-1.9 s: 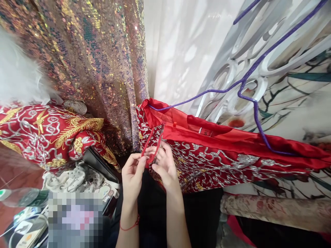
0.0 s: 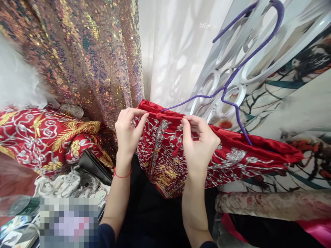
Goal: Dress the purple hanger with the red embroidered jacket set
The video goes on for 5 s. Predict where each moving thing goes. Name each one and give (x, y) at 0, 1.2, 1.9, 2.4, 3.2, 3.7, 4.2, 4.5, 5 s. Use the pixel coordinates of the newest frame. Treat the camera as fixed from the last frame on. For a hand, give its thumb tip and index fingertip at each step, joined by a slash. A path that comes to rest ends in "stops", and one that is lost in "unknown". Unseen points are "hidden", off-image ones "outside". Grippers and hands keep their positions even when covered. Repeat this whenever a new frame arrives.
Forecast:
red embroidered skirt with drawstring: (211, 162) (213, 159) (210, 158) (209, 158) (211, 161) (185, 153) (203, 155) stops
left hand: (149, 117)/(148, 117) (157, 135)/(159, 135) (169, 142)/(162, 140) (169, 143)/(164, 141) (146, 115)/(145, 117) (143, 114)/(142, 113) (161, 122)/(163, 117) (163, 122)/(166, 119) (156, 126)/(153, 122)
right hand: (186, 121)/(181, 119) (171, 133)/(161, 129) (164, 132)/(156, 131) (164, 133)/(157, 133) (187, 123)/(182, 122) (197, 126)/(193, 123) (165, 133)/(167, 132) (170, 135)/(168, 133) (170, 134)/(173, 132)

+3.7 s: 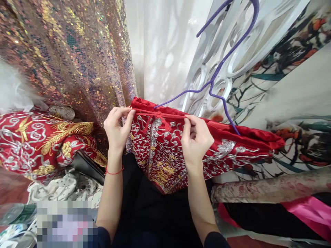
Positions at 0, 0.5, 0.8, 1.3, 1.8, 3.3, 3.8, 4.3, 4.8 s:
red embroidered skirt with drawstring: (178, 148) (195, 149) (194, 150) (195, 149) (179, 150) (182, 147) (188, 175) stops
red and gold embroidered jacket: (43, 143) (43, 143) (43, 143) (43, 143) (43, 143) (43, 143) (43, 143) (52, 133) (55, 132)
purple hanger: (212, 82) (212, 82) (212, 82) (212, 82) (212, 82) (208, 82) (206, 90) stops
left hand: (134, 113)/(133, 111) (153, 120)/(155, 114) (155, 119)/(158, 116) (148, 124)/(145, 119) (137, 111)/(135, 114) (129, 106)/(129, 104) (82, 158)/(74, 146) (44, 181)/(46, 170) outside
right hand: (187, 121)/(184, 119) (157, 130)/(159, 129) (162, 132)/(161, 130) (163, 131)/(165, 128) (179, 122)/(176, 122) (241, 131)/(263, 118) (160, 147)/(162, 129) (39, 172)/(29, 171) (17, 142)/(24, 136)

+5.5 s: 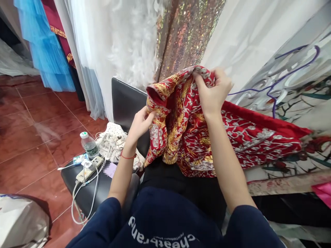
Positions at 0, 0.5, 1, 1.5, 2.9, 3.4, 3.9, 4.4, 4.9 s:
red and gold embroidered jacket: (176, 110) (173, 138) (174, 143) (171, 132) (175, 131) (188, 129) (196, 126) (196, 110) (192, 110)
purple hanger: (272, 88) (272, 88) (272, 88) (272, 88) (278, 84) (273, 82) (276, 81) (275, 83) (275, 83)
left hand: (154, 112)/(156, 114) (173, 123)/(179, 120) (181, 130)/(187, 121) (187, 107)/(181, 111) (228, 89)/(212, 97) (264, 83)/(241, 90) (296, 72)/(268, 88) (276, 97)/(266, 95) (276, 93)/(259, 96)
right hand: (196, 72)/(198, 77) (192, 109)/(185, 112) (181, 115)/(174, 116) (179, 91)/(173, 93) (290, 87)/(265, 89) (270, 101)/(265, 111) (271, 99)/(271, 109) (275, 102)/(269, 104) (264, 117)/(266, 122)

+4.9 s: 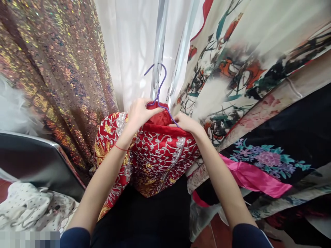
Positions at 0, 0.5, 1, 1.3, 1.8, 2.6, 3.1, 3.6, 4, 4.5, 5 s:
red embroidered skirt with drawstring: (159, 157) (159, 157) (159, 157) (159, 157) (159, 157) (159, 157) (169, 175) (174, 168) (174, 176) (171, 176) (159, 176)
red and gold embroidered jacket: (113, 138) (120, 136) (112, 132) (97, 146) (92, 154) (112, 159) (125, 146) (135, 150) (139, 140) (145, 150) (161, 153)
left hand: (161, 108)/(153, 112) (152, 138)/(152, 133) (121, 143)/(105, 136) (97, 122)/(92, 116) (103, 129)/(97, 127) (128, 115)/(126, 119) (193, 150)/(184, 138) (184, 131)/(177, 129) (178, 136)/(175, 136) (176, 139)/(179, 136) (178, 183)/(175, 183)
right hand: (169, 127)/(172, 130) (180, 113)/(176, 117) (173, 117)/(171, 119) (174, 120)/(174, 127) (176, 120)/(179, 126) (224, 114)/(212, 109) (218, 139)/(210, 138) (240, 147)/(231, 147) (211, 172)/(209, 165) (230, 190)/(224, 192) (192, 187)/(187, 188)

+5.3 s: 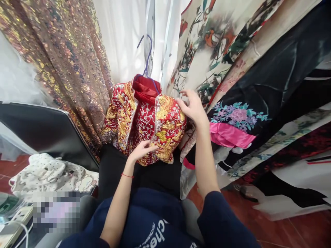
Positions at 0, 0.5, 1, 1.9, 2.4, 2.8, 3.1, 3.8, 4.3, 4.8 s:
red and gold embroidered jacket: (153, 121) (151, 125) (144, 123) (144, 120) (148, 121) (143, 122) (146, 120) (150, 119) stops
left hand: (157, 146)/(152, 150) (137, 134)/(133, 142) (133, 136)/(131, 142) (134, 140)/(131, 145) (133, 140)/(133, 144) (133, 144)/(128, 145) (131, 144)/(131, 144) (144, 155)/(143, 153) (136, 152)/(137, 152) (139, 154)/(139, 154)
right hand: (177, 100)/(178, 101) (175, 91)/(180, 101) (147, 117)/(161, 118) (170, 117)/(183, 112) (194, 119)/(193, 119) (173, 125)/(182, 116) (152, 122)/(157, 108) (144, 149)/(141, 151) (149, 153)/(148, 153) unknown

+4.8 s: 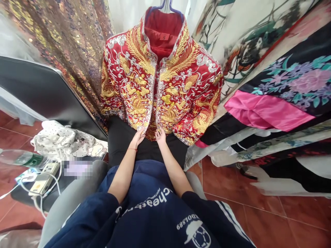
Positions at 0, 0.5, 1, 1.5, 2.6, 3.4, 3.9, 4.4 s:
left hand: (145, 127)/(145, 127) (147, 129)/(148, 129) (150, 132)/(149, 132) (150, 132)/(149, 131) (151, 131)/(150, 131) (147, 129)/(150, 129) (149, 130)/(148, 132) (147, 127)/(143, 126)

